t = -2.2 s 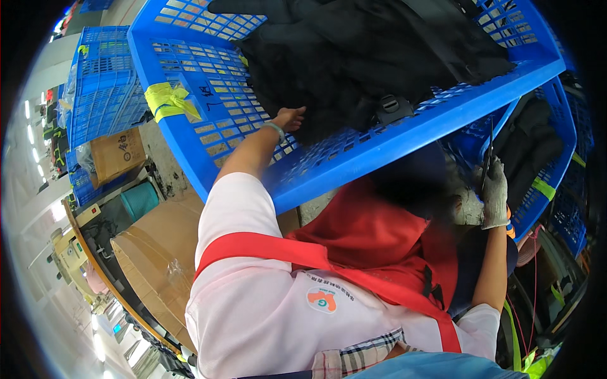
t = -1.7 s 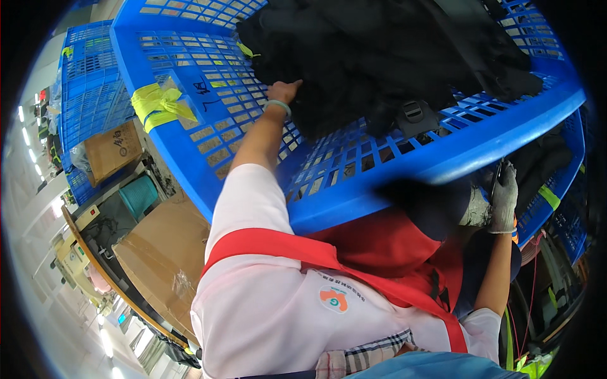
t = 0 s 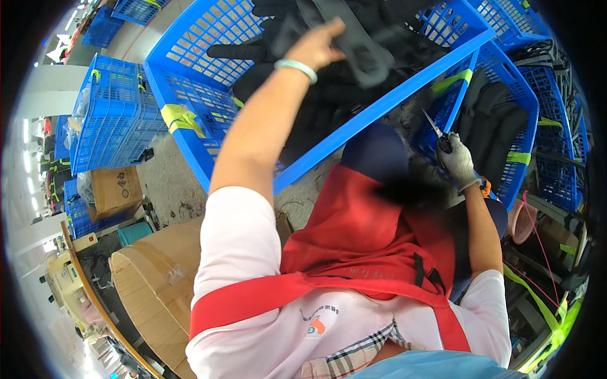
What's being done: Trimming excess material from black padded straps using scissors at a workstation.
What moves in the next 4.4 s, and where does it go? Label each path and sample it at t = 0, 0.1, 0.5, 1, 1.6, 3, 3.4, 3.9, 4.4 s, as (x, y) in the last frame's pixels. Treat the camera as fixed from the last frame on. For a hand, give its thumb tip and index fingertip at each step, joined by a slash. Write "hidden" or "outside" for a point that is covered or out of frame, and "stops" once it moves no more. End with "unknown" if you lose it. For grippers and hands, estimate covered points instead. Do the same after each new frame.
black-handled scissors: (440, 135) (437, 131) (442, 137) (454, 138) (443, 181) (433, 193) (418, 218) (411, 211) (413, 210)
black padded strap: hidden hidden (316, 38) (333, 22) (387, 125) (364, 134) (371, 134) (363, 130) (363, 132)
left hand: (342, 26)/(347, 26) (360, 50)/(362, 55) (334, 49)/(327, 52) (300, 11)/(303, 7) (379, 118)/(420, 118) (391, 195)/(396, 173) (391, 203)/(399, 182) (391, 202)/(397, 179) (391, 197)/(395, 176)
right hand: (443, 143)/(448, 139) (444, 141)/(449, 137) (444, 146)/(449, 138) (445, 143)/(450, 135) (412, 208)/(423, 187) (423, 224)/(438, 197) (403, 259)/(427, 215) (403, 246)/(419, 212) (402, 237)/(420, 213)

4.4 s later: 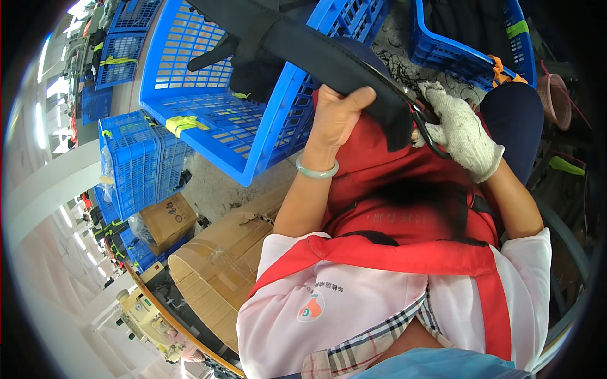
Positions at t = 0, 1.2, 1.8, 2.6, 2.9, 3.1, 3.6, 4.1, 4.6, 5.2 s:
black-handled scissors: (409, 99) (394, 90) (398, 93) (396, 93) (396, 92) (393, 91) (399, 94) (397, 88) (391, 89) (397, 86)
black padded strap: (299, 45) (304, 51) (310, 56) (311, 55) (310, 56) (306, 57) (311, 58) stops
left hand: (367, 89)/(358, 67) (358, 87)/(351, 67) (350, 85)/(345, 66) (351, 83)/(344, 65) (350, 81)/(343, 63) (348, 82)/(341, 63) (350, 83)/(342, 65) (355, 85)/(347, 66) (348, 82)/(342, 67) (342, 77)/(334, 59)
right hand: (412, 132)/(420, 100) (406, 123)/(406, 87) (407, 119)/(408, 89) (407, 123)/(406, 85) (408, 127)/(409, 88) (405, 118)/(406, 87) (414, 128)/(410, 88) (418, 129)/(410, 76) (410, 120)/(404, 79) (410, 114)/(407, 78)

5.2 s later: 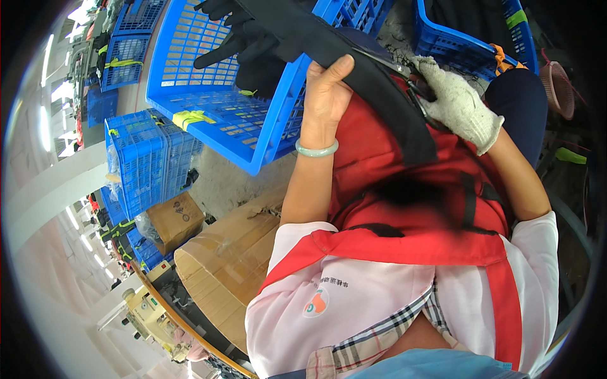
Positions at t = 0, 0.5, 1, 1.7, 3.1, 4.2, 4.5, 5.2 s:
black-handled scissors: (403, 72) (400, 75) (399, 76) (396, 75) (425, 93) (472, 72) (459, 70) (485, 76)
black padded strap: (321, 42) (324, 47) (328, 51) (329, 54) (334, 77) (418, 82) (420, 86) (429, 99)
left hand: (349, 61)/(341, 45) (358, 66)/(350, 51) (359, 68)/(349, 51) (350, 64)/(340, 48) (281, 44)/(286, 30) (404, 42)/(412, 40) (408, 41)/(417, 38) (433, 59)/(441, 55)
right hand: (418, 99)/(412, 63) (412, 98)/(408, 70) (411, 105)/(408, 70) (405, 97)/(406, 73) (441, 107)/(426, 79) (469, 124)/(485, 63) (458, 121)/(473, 62) (487, 116)/(488, 67)

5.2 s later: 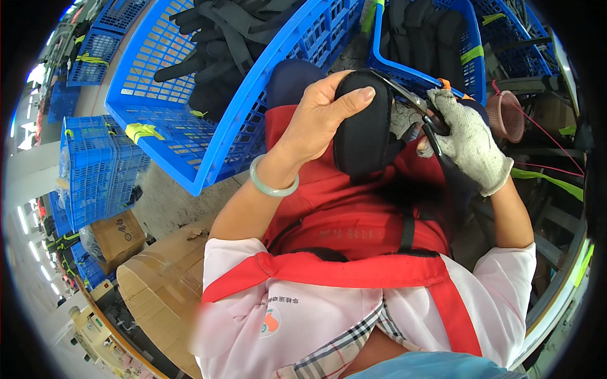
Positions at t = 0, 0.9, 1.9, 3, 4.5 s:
black-handled scissors: (422, 107) (440, 105) hidden (369, 110) (368, 123)
black padded strap: (362, 128) (372, 139) (490, 38) (277, 57) (268, 56)
left hand: (370, 92)/(379, 88) (389, 110)/(398, 103) (422, 143)/(432, 104) (335, 91)/(325, 71) (326, 96)/(318, 75)
right hand: (421, 142)/(426, 98) (444, 142)/(446, 91) (549, 92)/(562, 88) (373, 146)/(374, 112) (366, 148)/(373, 133)

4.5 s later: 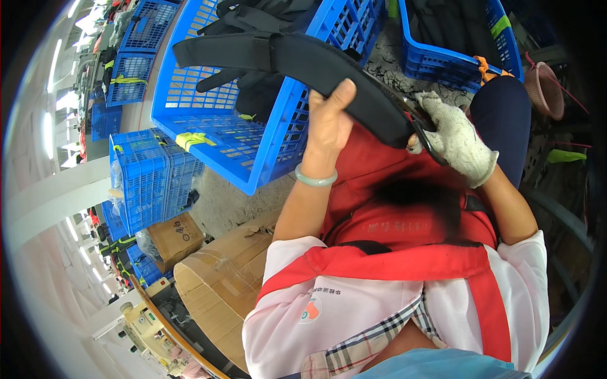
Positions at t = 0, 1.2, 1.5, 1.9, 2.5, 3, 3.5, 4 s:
black-handled scissors: (410, 111) (399, 103) (399, 102) (401, 103) (401, 100) (399, 104) (399, 106) (405, 112)
black padded strap: (299, 57) (300, 66) (305, 65) (303, 63) (306, 71) (315, 78) stops
left hand: (363, 89)/(351, 68) (365, 90)/(356, 75) (366, 92)/(356, 74) (366, 89)/(358, 74) (370, 105)/(361, 87) (366, 103)/(351, 79) (365, 104)/(352, 80) (361, 102)/(349, 80)
right hand: (410, 137)/(416, 121) (398, 140)/(409, 104) (400, 143)/(408, 105) (401, 144)/(410, 103) (403, 134)/(409, 98) (400, 150)/(408, 98) (403, 154)/(407, 108) (409, 162)/(413, 108)

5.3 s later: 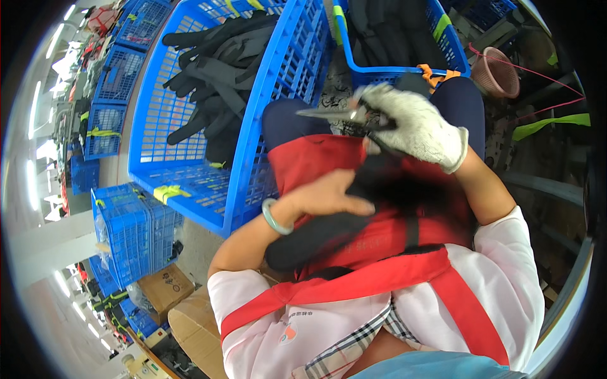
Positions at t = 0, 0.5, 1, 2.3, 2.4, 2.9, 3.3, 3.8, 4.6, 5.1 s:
black-handled scissors: (353, 116) outside (398, 15) (316, 103) (328, 90) (336, 100) (341, 96) (342, 102) (366, 147) (365, 148)
black padded strap: (365, 189) (382, 32) (392, 30) hidden hidden hidden hidden hidden hidden hidden
black padded strap: hidden hidden hidden (250, 108) (255, 114) (248, 125) (252, 125) (257, 141) (255, 132) (254, 130)
left hand: (369, 201)/(372, 181) (290, 114)/(292, 108) (249, 89)/(252, 87) (296, 135)/(288, 114) (314, 128)/(307, 112) (297, 134)/(293, 125) (310, 138)/(301, 125) (315, 140)/(303, 127) (324, 151)/(311, 133) (327, 151)/(314, 132)
right hand: (373, 138)/(362, 110) (382, 6)/(387, 17) (393, 26)/(396, 28) (324, 136)/(319, 109) (329, 121)/(332, 115) (337, 139)/(338, 124) (341, 133)/(343, 120) (336, 137)/(332, 117) (373, 177)/(373, 142) (367, 172)/(367, 142)

